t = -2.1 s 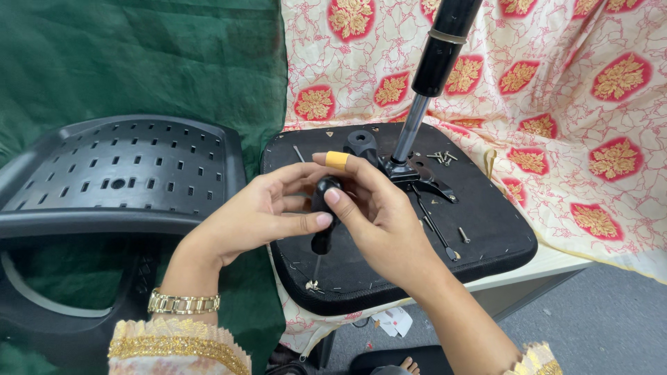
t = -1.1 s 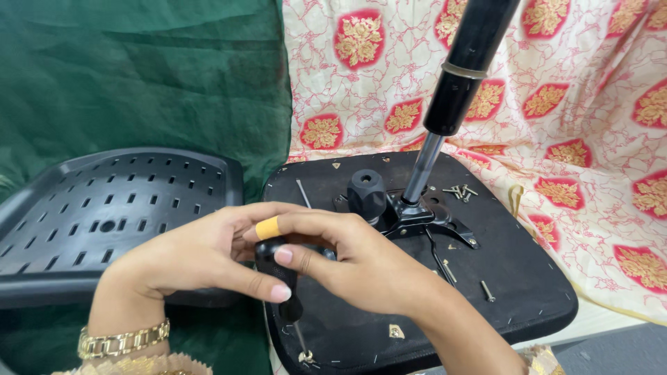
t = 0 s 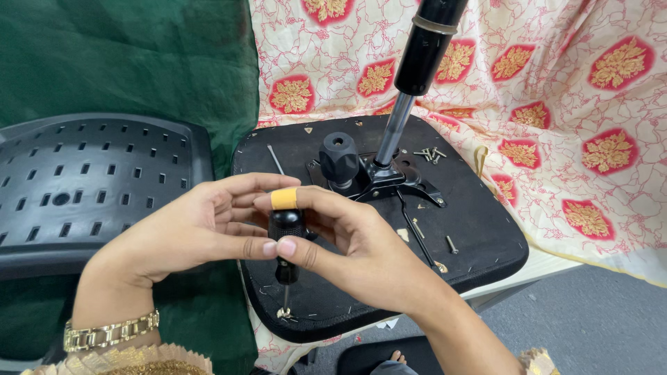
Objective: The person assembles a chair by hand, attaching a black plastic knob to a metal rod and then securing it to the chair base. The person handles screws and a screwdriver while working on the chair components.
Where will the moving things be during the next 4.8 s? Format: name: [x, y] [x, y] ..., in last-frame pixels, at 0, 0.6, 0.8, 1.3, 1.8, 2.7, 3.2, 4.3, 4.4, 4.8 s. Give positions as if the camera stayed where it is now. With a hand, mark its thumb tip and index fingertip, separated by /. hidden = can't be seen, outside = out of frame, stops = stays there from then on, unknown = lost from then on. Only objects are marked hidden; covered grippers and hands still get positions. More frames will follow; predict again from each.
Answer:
left hand: [273, 249]/[298, 184] [288, 264]/[308, 200] [295, 270]/[310, 195] [295, 268]/[305, 191] [286, 263]/[292, 189] [274, 282]/[291, 207] [286, 275]/[296, 210] [293, 277]/[302, 216] [294, 279]/[304, 207] [290, 277]/[298, 211]
right hand: [287, 245]/[269, 205] [297, 238]/[284, 203] [270, 248]/[282, 205] [263, 239]/[275, 203] [264, 234]/[273, 194] [270, 251]/[256, 215] [278, 244]/[266, 206] [270, 257]/[270, 219] [269, 257]/[280, 218] [279, 250]/[277, 209]

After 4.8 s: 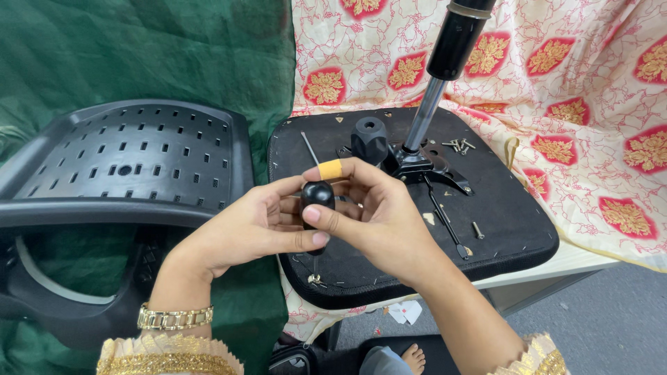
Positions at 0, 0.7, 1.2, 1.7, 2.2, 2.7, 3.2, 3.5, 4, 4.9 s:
left hand: [319, 240]/[327, 186] [330, 230]/[337, 184] [329, 230]/[327, 176] [339, 237]/[340, 177] [339, 236]/[340, 181] [335, 229]/[336, 177] [333, 230]/[338, 174] [327, 227]/[316, 157] [325, 224]/[327, 168] [331, 224]/[329, 163]
right hand: [312, 210]/[310, 177] [313, 205]/[321, 174] [303, 207]/[314, 174] [310, 208]/[322, 181] [316, 208]/[320, 178] [310, 206]/[320, 176] [306, 206]/[320, 174] [315, 200]/[305, 173] [303, 201]/[295, 183] [307, 195]/[313, 166]

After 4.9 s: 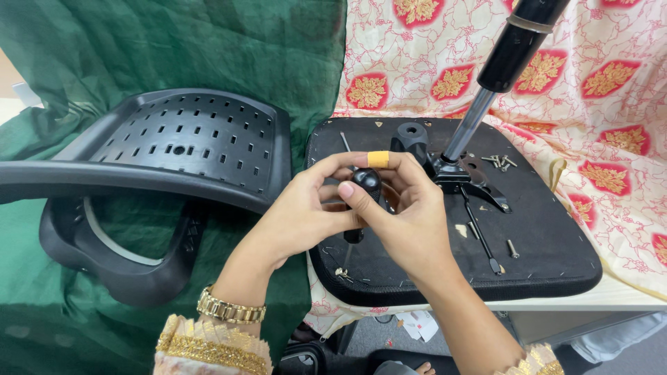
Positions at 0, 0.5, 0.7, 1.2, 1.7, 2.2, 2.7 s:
black-handled screwdriver: [357, 213] [356, 208] [351, 207] [352, 211] [375, 219] stops
left hand: [370, 219]/[373, 160] [371, 215]/[368, 155] [360, 213]/[357, 153] [364, 217]/[366, 165] [381, 225]/[374, 168] [380, 230]/[373, 165] [379, 236]/[377, 175]
right hand: [351, 188]/[358, 162] [352, 180]/[354, 158] [359, 178]/[349, 160] [360, 181]/[343, 163] [369, 186]/[361, 163] [367, 196]/[368, 170] [364, 199]/[372, 174]

